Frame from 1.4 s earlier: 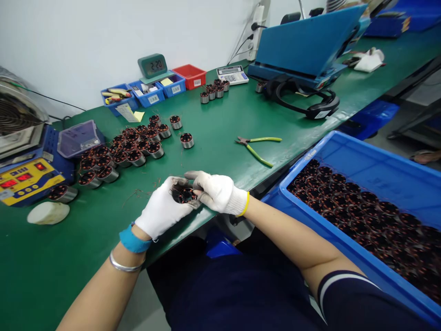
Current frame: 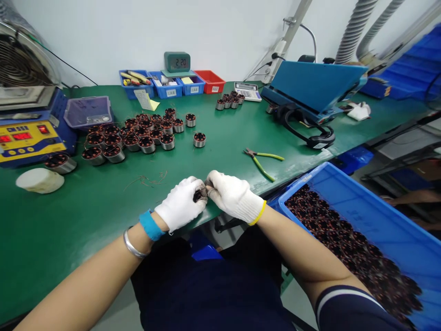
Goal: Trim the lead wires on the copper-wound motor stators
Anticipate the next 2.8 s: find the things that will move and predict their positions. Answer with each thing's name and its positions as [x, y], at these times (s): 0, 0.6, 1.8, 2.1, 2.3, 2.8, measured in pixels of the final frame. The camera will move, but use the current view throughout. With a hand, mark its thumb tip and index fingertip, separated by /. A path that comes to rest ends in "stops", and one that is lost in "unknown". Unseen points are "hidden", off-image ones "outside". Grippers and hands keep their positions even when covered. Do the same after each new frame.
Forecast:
copper-wound motor stator: [201, 194] [199, 196] [193, 194] [192, 199] stops
left hand: [203, 197]/[201, 197] [204, 195]/[203, 199] [205, 191]/[201, 195] [200, 185]/[197, 180] [197, 206]/[194, 182] [197, 206]/[196, 192]
right hand: [209, 187]/[210, 186] [210, 193]/[211, 192] [204, 206]/[206, 207] [206, 207]/[203, 192] [205, 202]/[196, 188] [203, 195]/[203, 196]

